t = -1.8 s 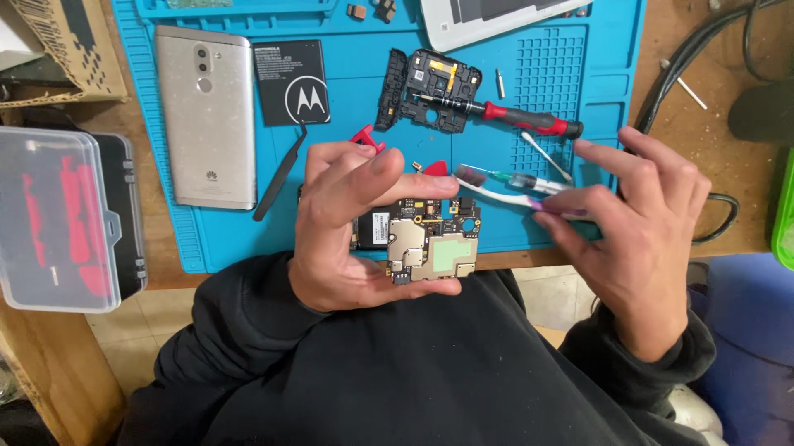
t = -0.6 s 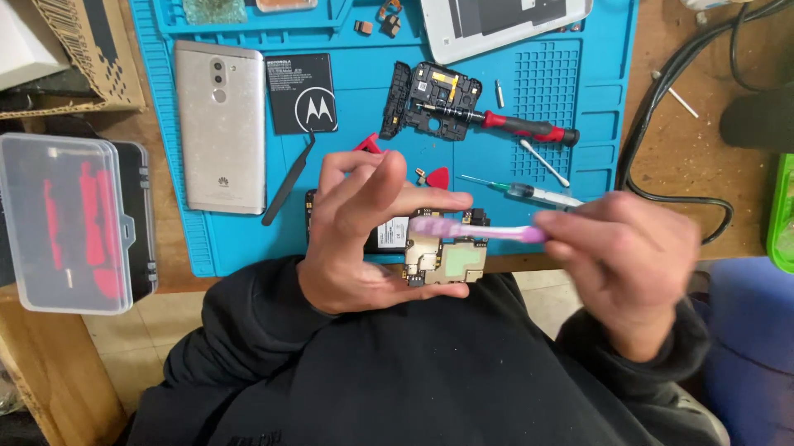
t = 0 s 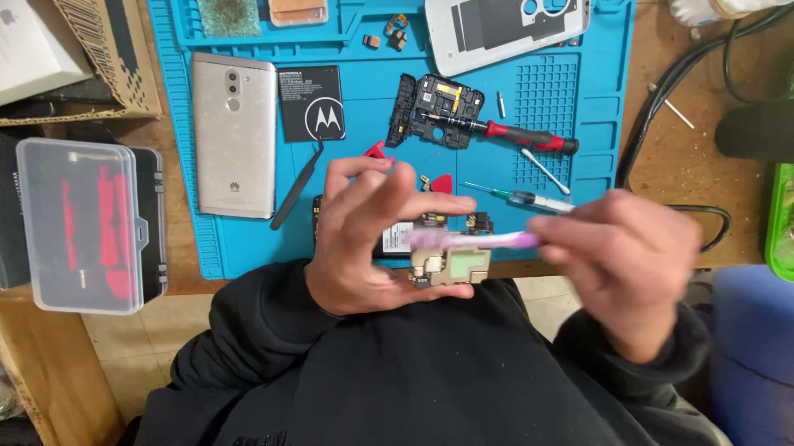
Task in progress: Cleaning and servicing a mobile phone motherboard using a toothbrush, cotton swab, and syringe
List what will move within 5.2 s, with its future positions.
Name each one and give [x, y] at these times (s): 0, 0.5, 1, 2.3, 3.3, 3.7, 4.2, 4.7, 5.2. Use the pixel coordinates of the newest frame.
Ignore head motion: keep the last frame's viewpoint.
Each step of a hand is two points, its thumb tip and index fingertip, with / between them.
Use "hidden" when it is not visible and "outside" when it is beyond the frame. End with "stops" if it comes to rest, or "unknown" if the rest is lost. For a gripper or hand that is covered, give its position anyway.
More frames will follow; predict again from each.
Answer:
phone motherboard: [449, 251] [438, 248] [435, 250] [442, 245] [429, 241] [426, 240] [428, 245] [435, 248] [437, 247]
purple and white toothbrush: [524, 239] [552, 222] [551, 225] [514, 234] [584, 238] [624, 226] [576, 229] [551, 234] [526, 239]
left hand: [473, 303]/[408, 173] [463, 298]/[379, 172] [463, 297]/[367, 173] [468, 296]/[385, 172] [459, 297]/[374, 161] [457, 288]/[361, 166] [459, 296]/[372, 170] [466, 292]/[392, 169] [466, 296]/[387, 172]
right hand: [546, 252]/[536, 222] [580, 230]/[576, 205] [577, 236]/[575, 208] [538, 254]/[532, 217] [621, 244]/[614, 213] [645, 234]/[649, 210] [586, 233]/[610, 213] [561, 240]/[588, 215] [534, 249]/[560, 223]

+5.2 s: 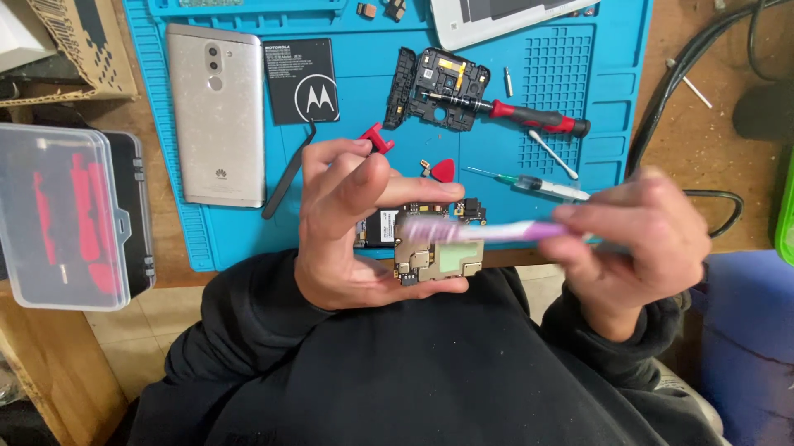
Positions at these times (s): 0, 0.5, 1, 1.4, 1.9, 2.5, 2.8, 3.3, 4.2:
phone motherboard: [439, 243] [414, 231] [289, 196] [310, 206] [372, 234] [397, 243] [405, 245] [406, 227] [408, 243]
purple and white toothbrush: [533, 230] [590, 204] [547, 224] [541, 212] [545, 230] stops
clear syringe with green tip: [546, 187] [546, 187] [546, 187] [547, 147] [547, 162] stops
left hand: [468, 292]/[384, 162] [446, 292]/[332, 145] [359, 254]/[160, 118] [364, 246]/[175, 112] [419, 243]/[305, 205] [422, 253]/[359, 191] [425, 286]/[337, 178] [428, 275]/[360, 164] [426, 296]/[359, 159]
right hand: [541, 241]/[569, 213] [616, 210]/[611, 205] [540, 228]/[569, 218] [534, 216]/[558, 199] [424, 304]/[441, 188] [401, 298]/[419, 193] [440, 287]/[419, 218] [448, 237]/[435, 208] [448, 289]/[455, 196]

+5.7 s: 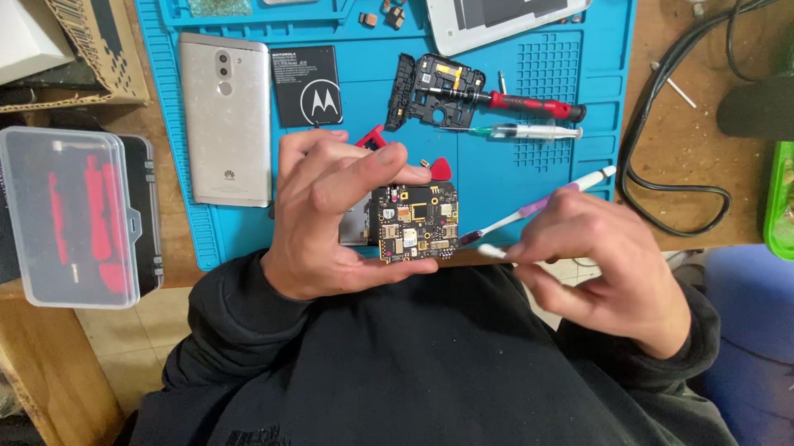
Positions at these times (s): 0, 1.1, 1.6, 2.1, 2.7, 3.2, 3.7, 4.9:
phone motherboard: [418, 223] [418, 225] [417, 228] [420, 239] [419, 237] [419, 237] [421, 228] [355, 242]
white cotton swab: [511, 256] [453, 264] [442, 257] [468, 219] [456, 246] [457, 242] [515, 310] [460, 214]
left hand: [442, 267]/[394, 156] [443, 270]/[392, 154] [437, 269]/[389, 164] [439, 283]/[391, 181] [438, 281]/[393, 178] [437, 281]/[391, 176] [440, 268]/[413, 175] [402, 303]/[372, 195]
right hand: [519, 267]/[525, 256] [483, 270]/[478, 266] [471, 262]/[463, 257] [498, 213]/[492, 217] [485, 251]/[482, 245] [483, 253]/[480, 247] [541, 304]/[543, 298] [481, 214]/[498, 204]

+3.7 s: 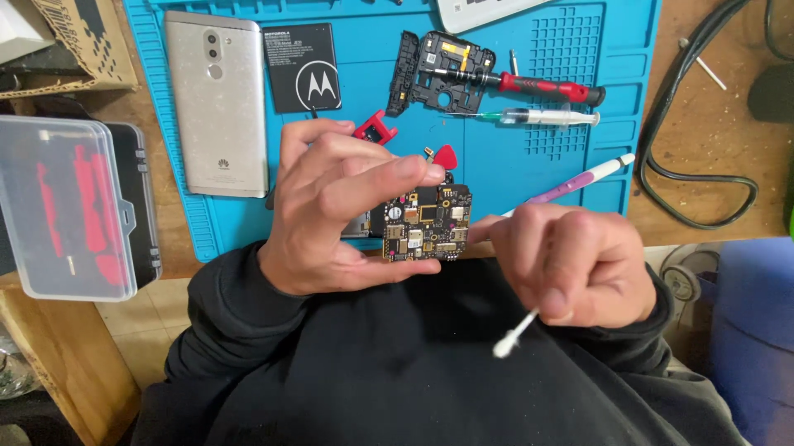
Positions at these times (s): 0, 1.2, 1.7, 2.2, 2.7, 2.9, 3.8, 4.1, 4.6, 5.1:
phone motherboard: [426, 224] [353, 241] [361, 244] [368, 250] [370, 251] [369, 249] [382, 225] [381, 227] [387, 224] [396, 228]
purple and white toothbrush: [555, 193] [555, 193] [555, 193] [555, 193] [555, 193] [555, 193] [544, 201] [558, 219] [564, 182] [493, 215]
white cotton swab: [526, 322] [467, 213] [434, 225] [387, 224] [387, 226] [390, 226] [534, 183] [545, 189] [501, 224] [501, 224]
left hand: [446, 265]/[416, 168] [403, 306]/[371, 192] [415, 307]/[377, 196] [416, 314]/[392, 202] [418, 317]/[395, 204] [416, 316]/[393, 203] [431, 289]/[389, 177] [432, 291]/[387, 181] [436, 284]/[391, 173] [442, 293]/[400, 179]
right hand: [553, 312]/[557, 306] [490, 210]/[508, 199] [466, 225]/[481, 215] [425, 221]/[435, 213] [427, 224]/[439, 216] [429, 224]/[439, 215] [535, 208]/[536, 191] [539, 224]/[549, 206] [581, 190]/[578, 153] [494, 213]/[496, 199]

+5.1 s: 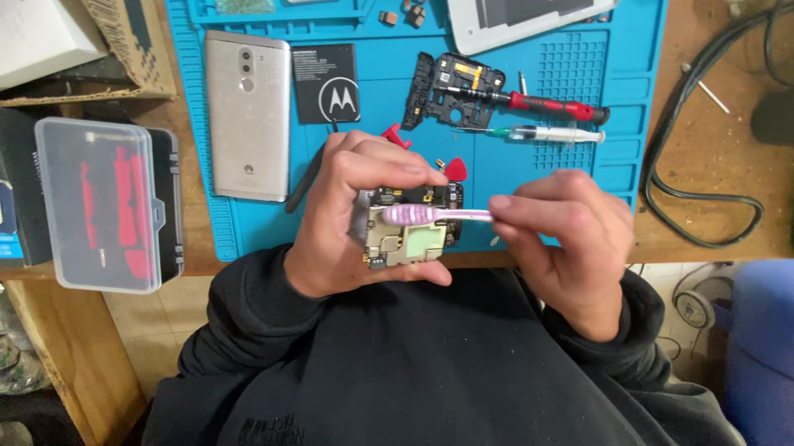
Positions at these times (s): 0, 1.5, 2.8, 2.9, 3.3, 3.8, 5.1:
phone motherboard: [408, 227] [433, 210] [446, 213] [443, 215] [444, 211] [333, 159] [276, 220]
purple and white toothbrush: [499, 217] [614, 200] [517, 221] [547, 205] [567, 205] [580, 208] [585, 188]
left hand: [448, 290]/[413, 181] [453, 246]/[441, 141] [461, 260]/[402, 136] [455, 266]/[396, 134] [456, 260]/[401, 138] [348, 211]/[183, 89] [301, 275]/[205, 167]
right hand: [499, 218]/[502, 205] [617, 206]/[628, 193] [512, 227]/[527, 215] [541, 209]/[558, 202] [562, 206]/[579, 201] [559, 214]/[578, 212] [283, 177]/[301, 171]

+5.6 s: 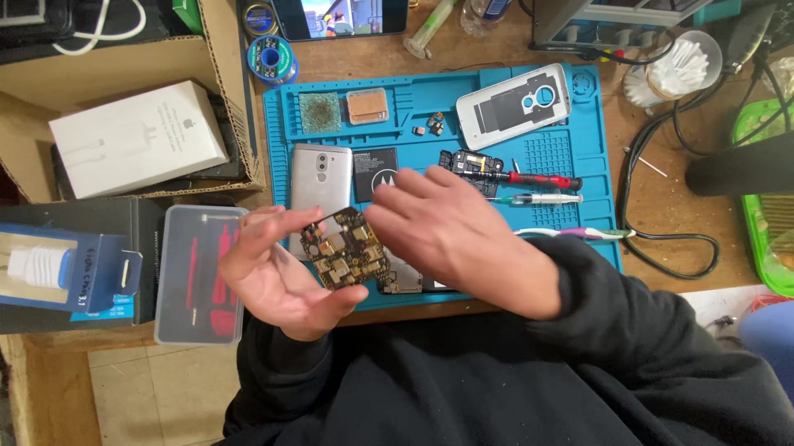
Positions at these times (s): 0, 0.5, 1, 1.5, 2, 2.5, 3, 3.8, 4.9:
phone motherboard: [345, 250] [396, 241] [425, 246] [421, 243] [424, 244] [440, 240] [466, 162] [420, 114] [431, 115]
black curved tweezers: [378, 204] [508, 198] [490, 227] [484, 241] [483, 248] [496, 236] [515, 168] [478, 127] [467, 195]
left hand: [366, 293]/[266, 229] [413, 285]/[372, 211] [440, 278]/[395, 213] [439, 278]/[395, 210] [441, 275]/[395, 214] [438, 295]/[381, 208] [404, 250]/[371, 203] [392, 235]/[376, 212] [431, 237]/[425, 232]
right hand: [380, 224]/[394, 229] [519, 203]/[538, 193] [510, 226]/[501, 218] [506, 240]/[501, 234] [499, 245]/[502, 226] [509, 231]/[520, 221] [528, 159]/[533, 155] [479, 115]/[476, 110] [567, 221]/[576, 223]

